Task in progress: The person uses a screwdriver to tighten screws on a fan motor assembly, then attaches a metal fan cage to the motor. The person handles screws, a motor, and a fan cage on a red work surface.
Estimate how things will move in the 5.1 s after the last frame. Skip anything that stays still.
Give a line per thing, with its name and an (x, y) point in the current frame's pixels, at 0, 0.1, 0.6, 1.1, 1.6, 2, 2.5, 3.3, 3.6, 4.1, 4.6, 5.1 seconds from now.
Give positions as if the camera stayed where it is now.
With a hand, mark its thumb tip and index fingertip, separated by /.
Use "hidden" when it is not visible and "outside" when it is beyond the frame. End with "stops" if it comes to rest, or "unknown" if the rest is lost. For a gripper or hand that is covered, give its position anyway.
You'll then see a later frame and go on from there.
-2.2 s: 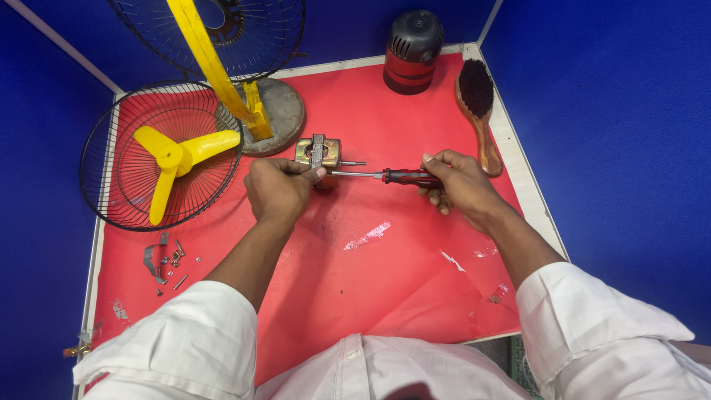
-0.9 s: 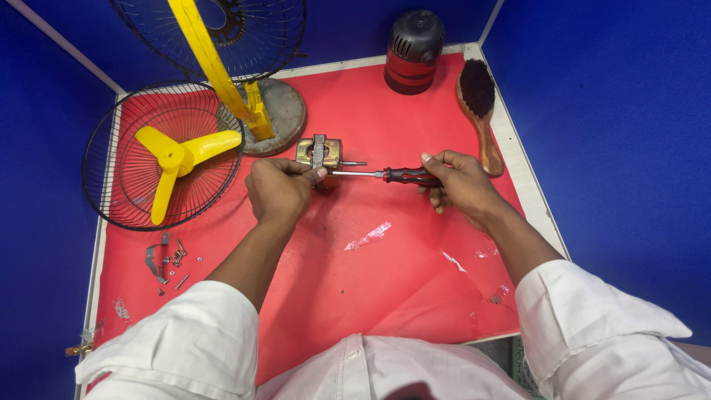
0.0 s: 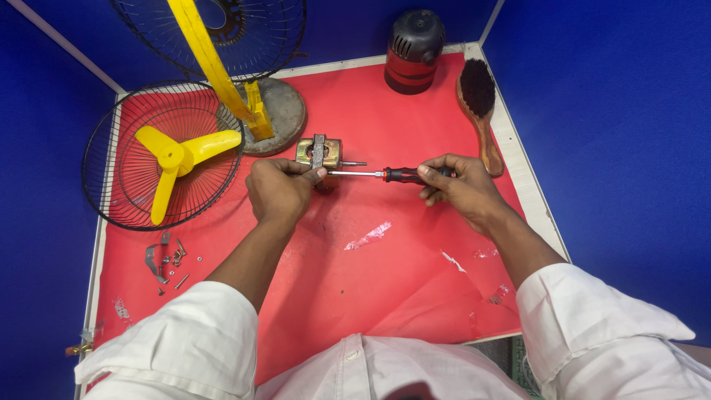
black and red screwdriver: (392, 174) (392, 176) (393, 175) (392, 177) (392, 181) (390, 180) (390, 183) (390, 179) (389, 178) (400, 180) (418, 177) (410, 186)
left hand: (321, 173)/(310, 174) (321, 173)/(309, 173) (321, 171)/(309, 172) (321, 172)/(308, 173) (320, 172)/(309, 172) (321, 173)/(307, 172) (318, 174)/(307, 174) (319, 174)/(308, 174) (319, 175)/(307, 175) (319, 175)/(307, 176) (325, 174)/(297, 137) (319, 174)/(292, 144)
right hand: (421, 169)/(418, 172) (423, 168)/(419, 177) (420, 178)/(418, 171) (420, 175)/(417, 180) (416, 176)/(414, 182) (413, 178)/(407, 177) (410, 175)/(414, 193) (406, 183)/(402, 174) (407, 180)/(401, 174) (419, 188)/(415, 178) (430, 189)/(437, 180) (422, 202)/(428, 190)

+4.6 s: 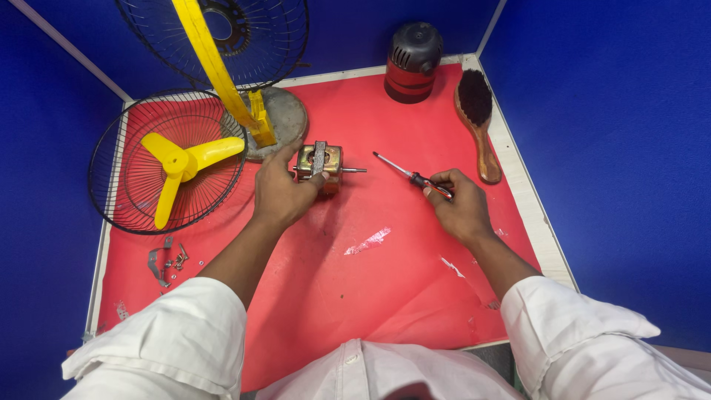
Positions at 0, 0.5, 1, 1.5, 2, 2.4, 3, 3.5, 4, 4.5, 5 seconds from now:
brass-colored metal fan motor: (320, 164) (315, 166) (314, 173) (312, 186) (311, 186) (311, 180) (313, 188) (319, 197) stops
left hand: (324, 176)/(297, 139) (318, 175)/(291, 146) (322, 196)/(299, 173) (321, 216)/(298, 190) (319, 213)/(298, 196) (317, 208)/(293, 191) (300, 224)/(283, 203) (236, 255)/(222, 249) (180, 282)/(168, 275) (172, 283)/(169, 275) (150, 318)/(151, 310)
right hand: (428, 191)/(434, 182) (420, 203)/(426, 192) (351, 188)/(359, 162) (334, 208)/(332, 190) (332, 219)/(330, 189) (326, 219)/(329, 187) (333, 207)/(326, 189) (300, 248)/(291, 245) (304, 271)/(294, 271) (312, 281)/(300, 280) (315, 278)/(307, 276)

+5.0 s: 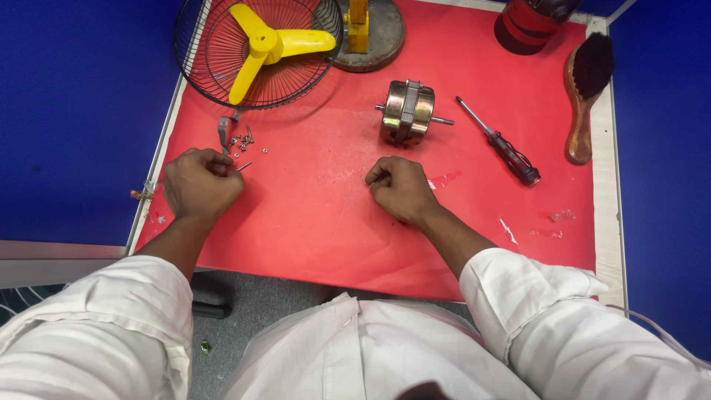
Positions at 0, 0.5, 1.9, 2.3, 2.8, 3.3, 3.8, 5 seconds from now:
long silver screw: (243, 167) hidden (364, 151) (379, 151) (399, 157) (419, 145) (422, 119) (422, 112)
left hand: (227, 172)/(229, 165) (256, 160)/(251, 160) (271, 162)/(265, 159) (266, 154)/(264, 152) (300, 136)/(298, 140) (357, 117)/(355, 121) (368, 97)/(368, 98) (389, 101)/(387, 102)
right hand: (381, 188)/(373, 184) (378, 187)/(368, 184) (369, 158)/(368, 157) (384, 157)/(382, 156) (409, 151)/(403, 145) (434, 140)/(433, 138) (443, 116)/(442, 114) (447, 106)/(449, 107)

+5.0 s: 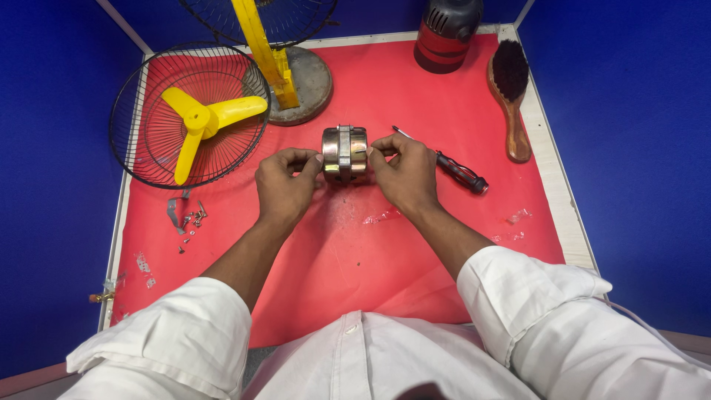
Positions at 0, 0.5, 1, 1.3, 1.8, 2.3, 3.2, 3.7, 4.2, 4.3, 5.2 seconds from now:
long silver screw: (360, 153) (365, 153) (369, 152) (366, 152) (349, 161) (345, 160) (343, 162) (341, 163) (336, 159) stops
left hand: (318, 158)/(318, 157) (322, 163)/(321, 163) (317, 160)/(315, 160) (321, 160)/(318, 159) (332, 163)/(329, 163) (329, 164)/(327, 164) (332, 164)/(328, 161) (345, 167)/(327, 163) (337, 165)/(323, 159) (336, 166)/(323, 161) (345, 167)/(322, 161)
right hand: (372, 151)/(375, 150) (376, 153)/(378, 153) (378, 153)/(380, 148) (375, 152)/(376, 149) (358, 158)/(362, 160) (355, 163)/(358, 158) (353, 166)/(354, 161) (351, 168)/(351, 162) (402, 176)/(401, 161) (424, 181)/(432, 157) (461, 175)/(460, 168)

